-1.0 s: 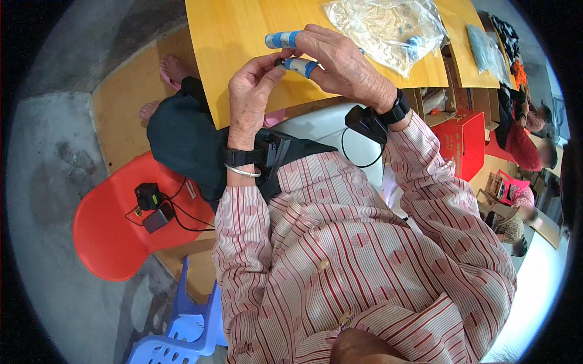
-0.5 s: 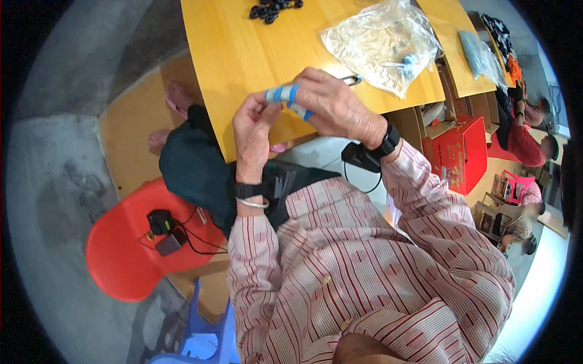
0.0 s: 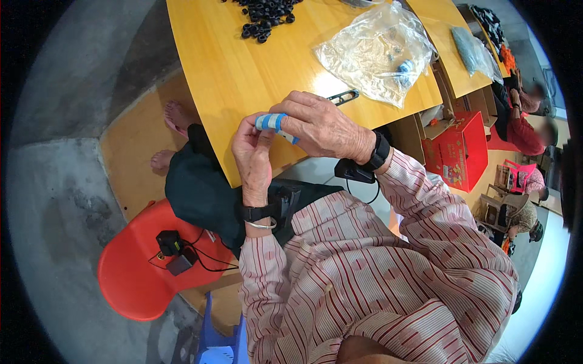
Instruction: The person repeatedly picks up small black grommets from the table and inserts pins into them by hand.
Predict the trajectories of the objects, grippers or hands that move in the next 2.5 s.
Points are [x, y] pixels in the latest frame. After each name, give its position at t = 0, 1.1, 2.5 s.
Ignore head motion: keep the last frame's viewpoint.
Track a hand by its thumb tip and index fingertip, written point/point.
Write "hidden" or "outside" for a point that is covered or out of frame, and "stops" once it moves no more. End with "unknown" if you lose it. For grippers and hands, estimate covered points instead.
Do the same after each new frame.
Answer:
right hand: [296, 133]/[270, 120] [300, 129]/[279, 114] [285, 50]/[278, 42]

